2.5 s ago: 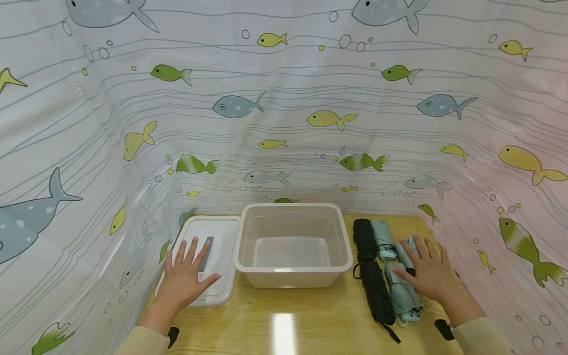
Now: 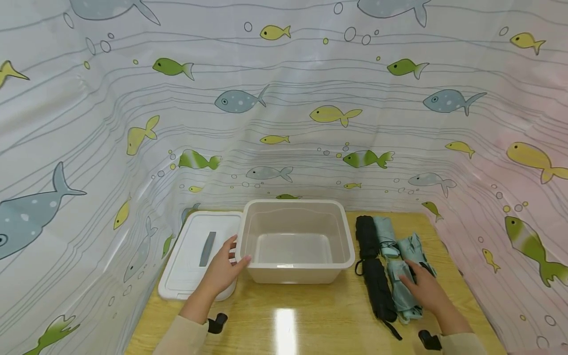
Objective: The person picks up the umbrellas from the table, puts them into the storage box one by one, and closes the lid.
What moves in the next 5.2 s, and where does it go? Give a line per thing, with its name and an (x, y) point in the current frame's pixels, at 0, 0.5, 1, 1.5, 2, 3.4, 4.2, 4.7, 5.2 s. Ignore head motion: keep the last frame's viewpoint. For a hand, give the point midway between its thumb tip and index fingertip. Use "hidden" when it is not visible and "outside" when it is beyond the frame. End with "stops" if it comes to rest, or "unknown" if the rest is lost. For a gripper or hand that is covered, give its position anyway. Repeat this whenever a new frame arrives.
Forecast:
light blue folded umbrella: (403, 289) (403, 289) (403, 289) (401, 288) (400, 288) (403, 290) (416, 263) (406, 243) (382, 225)
right hand: (398, 269) (401, 270) (404, 273) (400, 273) (397, 272) (400, 277) (411, 247) (401, 223) (374, 211)

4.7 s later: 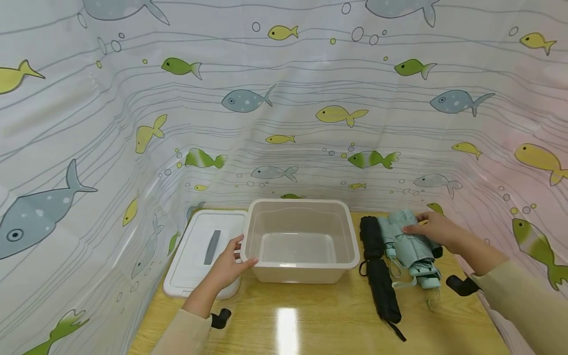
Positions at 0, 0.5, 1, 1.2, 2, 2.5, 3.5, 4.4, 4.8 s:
light blue folded umbrella: (412, 244) (388, 225) (356, 215) (339, 213) (290, 238) (281, 242) (269, 246) (265, 246) (263, 247)
right hand: (406, 224) (380, 212) (343, 201) (326, 200) (282, 227) (278, 232) (265, 243) (262, 249) (261, 250)

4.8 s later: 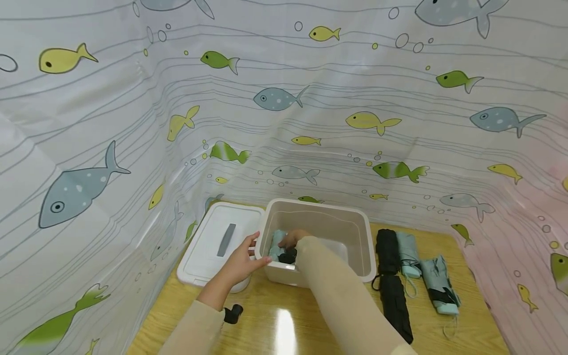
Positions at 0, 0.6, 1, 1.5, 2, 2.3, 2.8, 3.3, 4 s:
right hand: (276, 250) (277, 247) (277, 247) (275, 247) (279, 245) (279, 246) (286, 247) (290, 249) (280, 248)

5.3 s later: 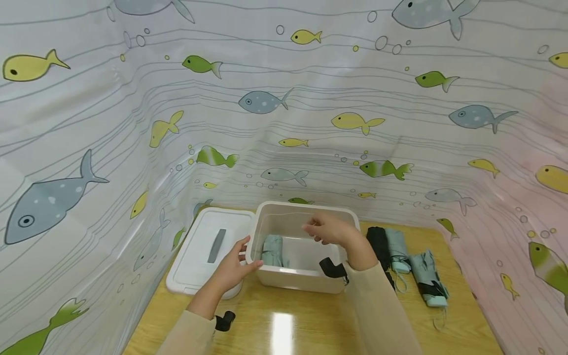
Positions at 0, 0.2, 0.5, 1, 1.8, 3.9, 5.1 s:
right hand: (300, 231) (310, 233) (329, 235) (364, 246) (389, 276) unknown

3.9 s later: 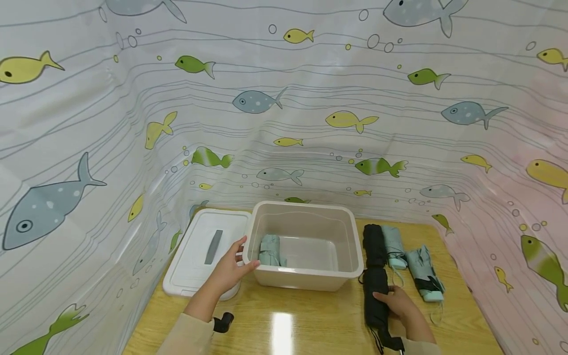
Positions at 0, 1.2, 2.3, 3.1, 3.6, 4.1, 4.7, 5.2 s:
black folded umbrella: hidden (389, 268) (340, 218) (313, 233) (298, 243) (295, 250) (286, 249) (284, 250)

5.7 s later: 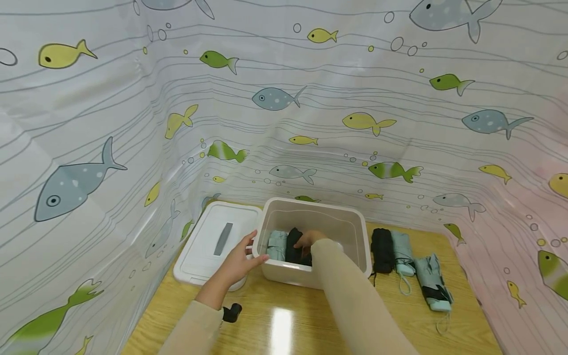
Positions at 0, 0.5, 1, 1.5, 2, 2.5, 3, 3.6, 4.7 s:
right hand: (292, 251) (291, 246) (288, 249) (293, 248) (296, 246) (301, 238) (314, 231) (348, 228) (412, 243)

